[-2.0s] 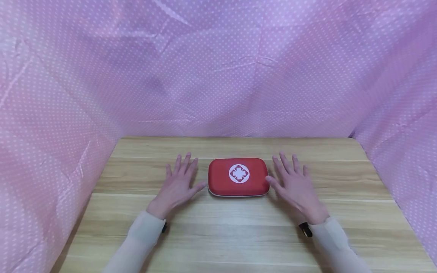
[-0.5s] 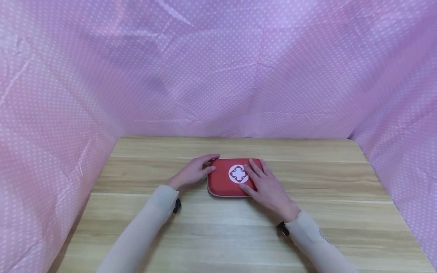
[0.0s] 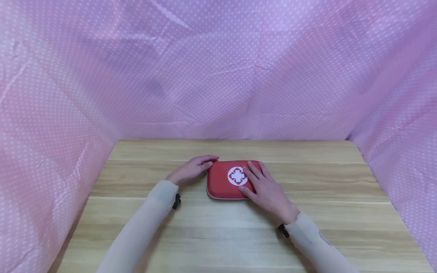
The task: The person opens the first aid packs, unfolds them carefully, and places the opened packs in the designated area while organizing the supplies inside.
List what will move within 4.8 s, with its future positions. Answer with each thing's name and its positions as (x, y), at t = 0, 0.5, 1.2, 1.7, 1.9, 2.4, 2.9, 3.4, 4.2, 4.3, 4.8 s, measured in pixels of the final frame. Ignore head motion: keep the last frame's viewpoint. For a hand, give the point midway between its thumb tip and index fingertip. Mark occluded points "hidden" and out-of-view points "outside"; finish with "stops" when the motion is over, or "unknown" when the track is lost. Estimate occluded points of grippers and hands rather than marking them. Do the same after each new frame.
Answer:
left hand: (214, 162) (212, 163) (207, 164) (204, 167) (203, 169) (200, 175) (200, 182) (201, 190) (202, 200) (202, 201) (206, 207)

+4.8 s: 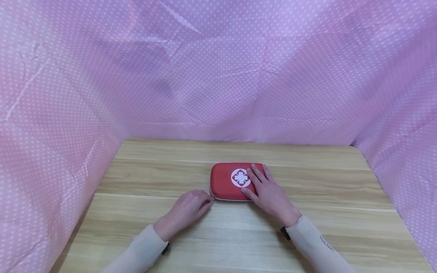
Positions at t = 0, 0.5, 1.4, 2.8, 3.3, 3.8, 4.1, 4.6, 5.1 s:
red zippered first aid case: (240, 181) (241, 182) (244, 182) (246, 192) stops
left hand: (209, 205) (211, 203) (212, 191) (220, 170) (221, 169) (221, 169) (220, 170) (218, 176) (218, 182)
right hand: (245, 182) (245, 183) (247, 184) (251, 207) (246, 190) (242, 185) stops

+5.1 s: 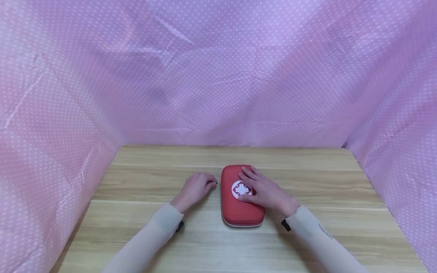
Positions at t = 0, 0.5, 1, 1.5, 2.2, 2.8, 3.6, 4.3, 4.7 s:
left hand: (214, 186) (215, 191) (214, 195) (214, 199) (214, 206) (215, 212) (215, 218) (215, 221) (208, 207)

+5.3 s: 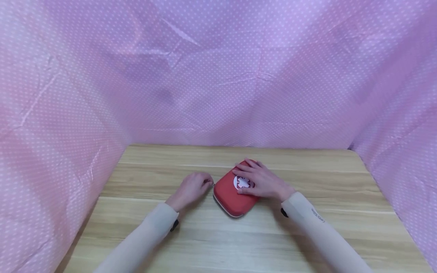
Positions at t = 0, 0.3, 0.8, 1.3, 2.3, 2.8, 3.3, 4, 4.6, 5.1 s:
red zippered first aid case: (242, 187) (244, 188) (250, 194) (254, 195) stops
left hand: (210, 185) (212, 181) (219, 181) (223, 180) (219, 183) (216, 186) (216, 188) (216, 197) (216, 203) (217, 206)
right hand: (234, 183) (239, 185) (248, 192) (251, 192) stops

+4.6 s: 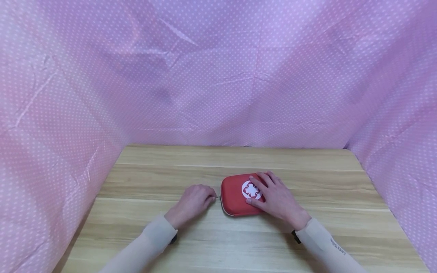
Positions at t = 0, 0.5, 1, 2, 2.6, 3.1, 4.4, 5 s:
left hand: (214, 201) (214, 204) (215, 211) (216, 216) (219, 219) (225, 223) (229, 189) (232, 188)

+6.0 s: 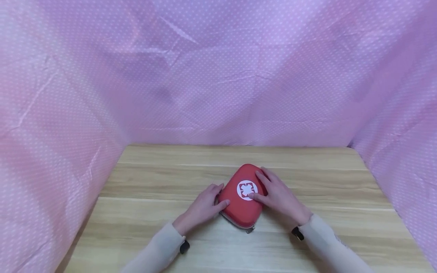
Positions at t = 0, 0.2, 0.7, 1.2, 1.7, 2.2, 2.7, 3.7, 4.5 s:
red zippered first aid case: (246, 196) (243, 196) (240, 197) (241, 197) (241, 196) (243, 195) (245, 194) (253, 195) (259, 195)
left hand: (225, 196) (223, 198) (222, 205) (222, 207) (222, 197) (224, 191) (232, 183) (237, 181) (227, 191)
right hand: (252, 186) (248, 185) (242, 185) (241, 183) (249, 183) (255, 187) (249, 194) (263, 195) (286, 188)

